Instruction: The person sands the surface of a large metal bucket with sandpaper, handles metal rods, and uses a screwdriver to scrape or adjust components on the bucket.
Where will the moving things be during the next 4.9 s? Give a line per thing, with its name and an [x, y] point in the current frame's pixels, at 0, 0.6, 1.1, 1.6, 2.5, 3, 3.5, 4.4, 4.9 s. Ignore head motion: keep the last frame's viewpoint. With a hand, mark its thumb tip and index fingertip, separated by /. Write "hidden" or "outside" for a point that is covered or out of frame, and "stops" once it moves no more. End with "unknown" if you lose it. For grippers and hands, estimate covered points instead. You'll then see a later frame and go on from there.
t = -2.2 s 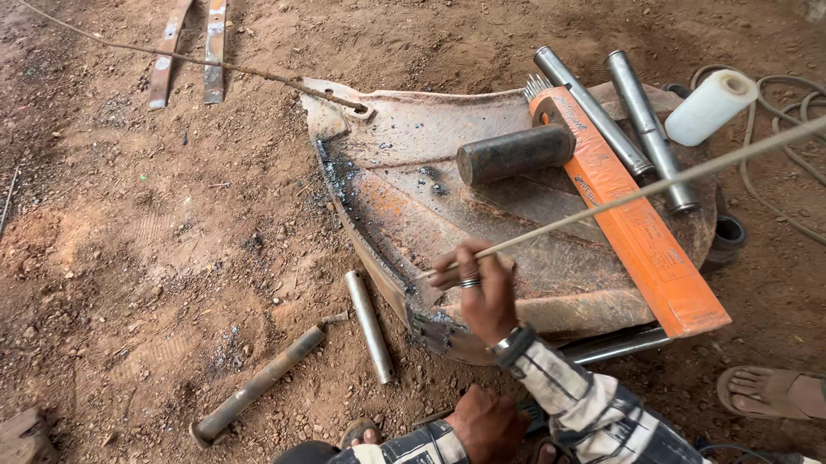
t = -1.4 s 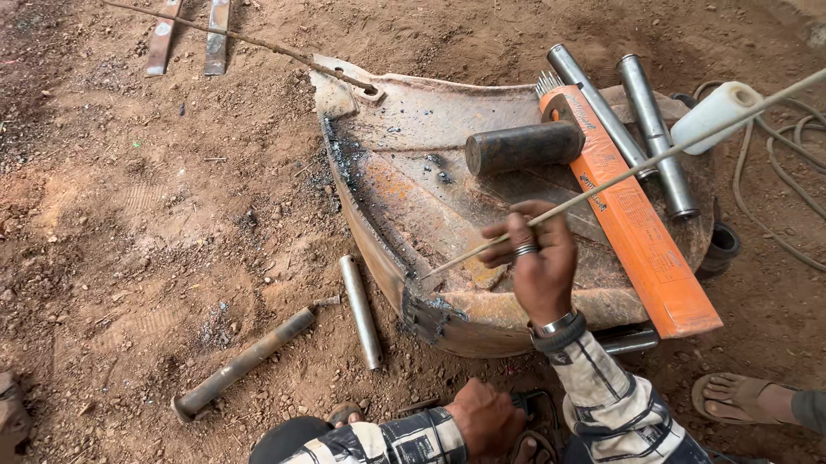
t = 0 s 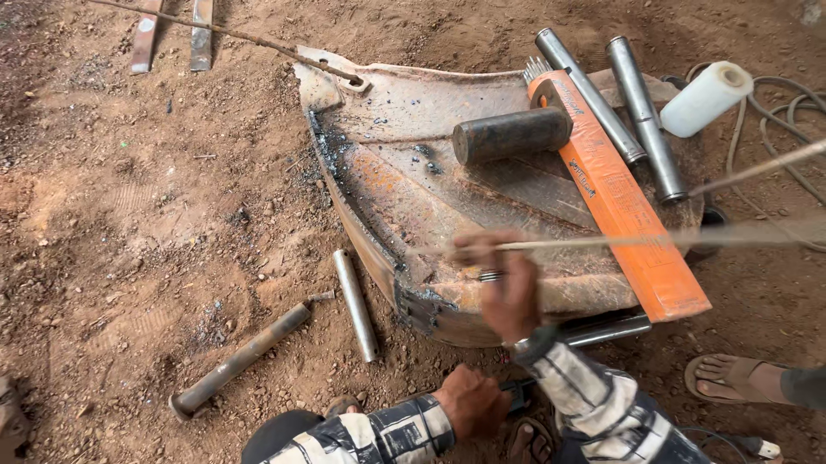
long thin welding rod: [607, 241] [517, 225] [529, 215] stops
large blue-handled screwdriver: [807, 152] [807, 152] [807, 152] outside [752, 117] [582, 208] [551, 244] [556, 224] [551, 259]
left hand: [503, 421]/[485, 410] [502, 431]/[469, 414] [502, 431]/[477, 405] [506, 430]/[476, 415] [501, 418]/[483, 408] [503, 423]/[467, 406] [501, 427]/[468, 407] [499, 430]/[469, 413] [502, 436]/[473, 419]
right hand: [480, 242]/[471, 241] [514, 230]/[516, 213] [742, 125]/[697, 107] [771, 105]/[721, 107] [711, 131]/[689, 144] [565, 189]/[598, 166] [537, 231]/[552, 216] [575, 207]/[552, 201] [540, 242]/[531, 244]

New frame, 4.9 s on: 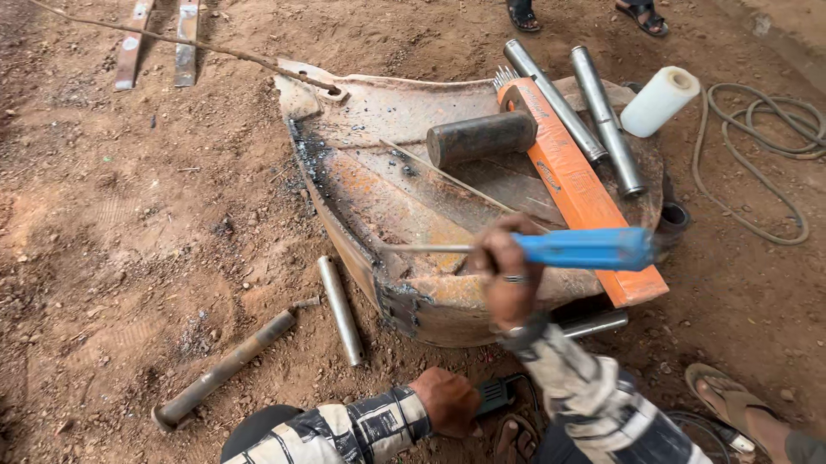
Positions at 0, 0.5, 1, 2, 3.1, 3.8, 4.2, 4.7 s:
large blue-handled screwdriver: [510, 249] [513, 243] [521, 237] [552, 251] [552, 247] [498, 254] [497, 238] [534, 230]
left hand: [479, 428]/[452, 414] [474, 424]/[447, 418] [482, 432]/[450, 432] [484, 439]/[455, 423] [471, 427]/[445, 427] [473, 435]/[446, 427] [468, 435]/[446, 424] [474, 429]/[448, 432]
right hand: [498, 233]/[492, 236] [516, 224]/[512, 235] [542, 214]/[529, 231] [557, 233]/[545, 241] [571, 231]/[558, 239] [504, 234]/[498, 242] [507, 220]/[499, 234] [542, 210]/[530, 227]

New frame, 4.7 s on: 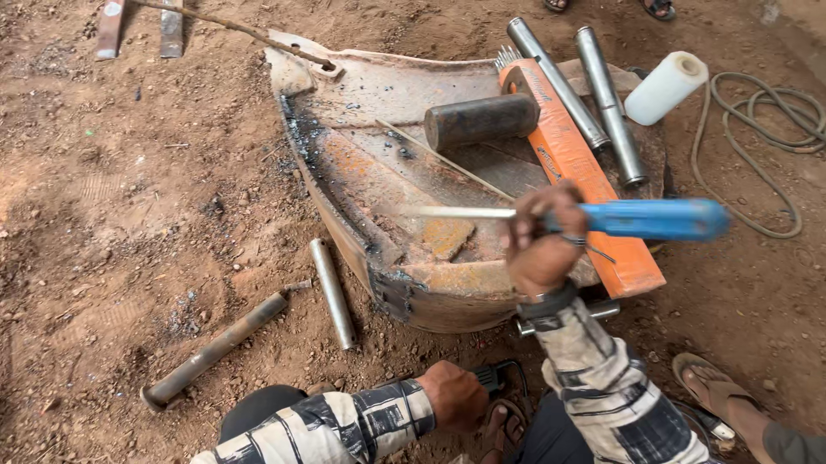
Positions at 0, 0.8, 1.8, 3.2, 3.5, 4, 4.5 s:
large blue-handled screwdriver: [549, 217] [537, 213] [575, 168] [553, 163] [531, 212] [535, 225] [499, 203]
right hand: [559, 197]/[544, 213] [534, 192]/[524, 207] [515, 167]/[560, 155] [493, 162]/[534, 152] [492, 211]/[512, 199] [561, 211]/[527, 210] [496, 193]/[493, 188]

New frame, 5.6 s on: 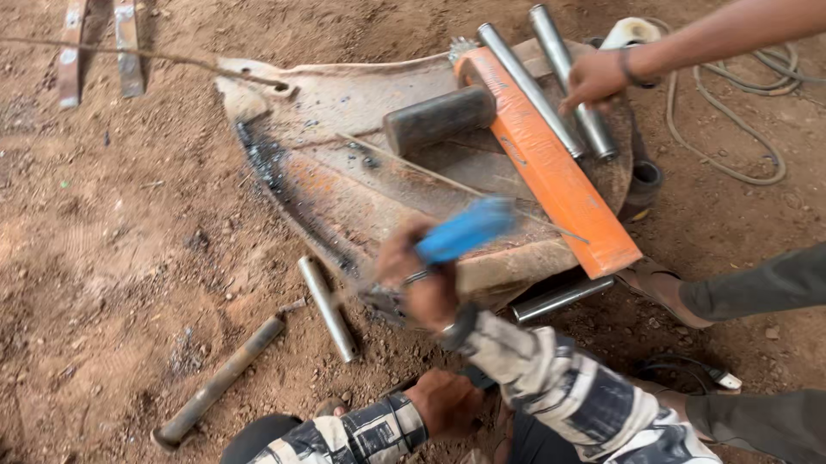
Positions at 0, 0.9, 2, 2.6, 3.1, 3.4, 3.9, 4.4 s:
large blue-handled screwdriver: [416, 258] [508, 210] [494, 224] [465, 240] [527, 218] [492, 229] [528, 214] [538, 198]
right hand: [410, 241]/[395, 251] [526, 176]/[503, 203] [495, 198]/[482, 217] [476, 216]/[462, 234] [545, 192]/[524, 215] [503, 200]/[489, 218] [524, 204]/[528, 216] [540, 182]/[539, 196]

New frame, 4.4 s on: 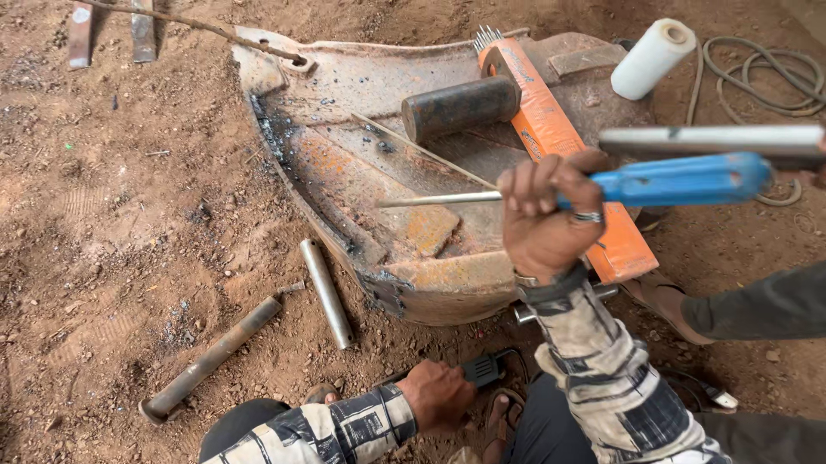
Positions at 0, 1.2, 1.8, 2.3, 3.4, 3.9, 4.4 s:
large blue-handled screwdriver: [558, 192] [404, 264] [514, 199] [544, 190] [497, 197] [550, 179] [554, 182]
left hand: [473, 430]/[435, 409] [471, 422]/[450, 403] [476, 425]/[453, 408] [463, 409]/[445, 405] [468, 416]/[447, 410] [475, 418]/[443, 409] [467, 413]/[451, 409]
right hand: [562, 176]/[559, 190] [382, 264]/[385, 256] [512, 186]/[511, 192] [557, 176]/[548, 196] [494, 184]/[495, 187] [552, 173]/[549, 184] [563, 172]/[555, 174]

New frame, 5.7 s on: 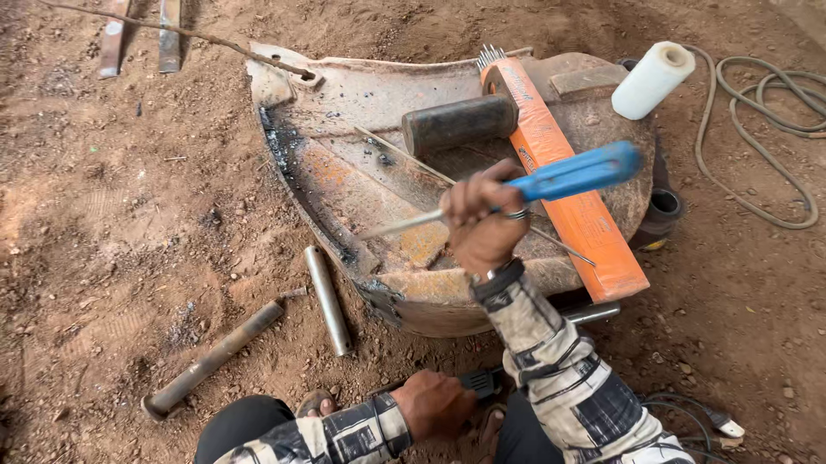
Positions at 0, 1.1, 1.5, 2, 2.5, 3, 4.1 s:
large blue-handled screwdriver: [493, 198] [479, 206] [476, 212] [461, 220] [440, 224] [425, 265] [454, 289]
left hand: [462, 424]/[442, 422] [463, 419]/[439, 420] [473, 419]/[457, 413] [465, 436]/[446, 439] [467, 433]/[454, 436] [450, 355]/[423, 371] [458, 451]/[437, 448]
right hand: [491, 184]/[491, 191] [470, 198]/[470, 206] [468, 208]/[470, 208] [452, 211]/[455, 219] [424, 224]/[428, 222] [412, 273]/[406, 259] [455, 281]/[449, 281]

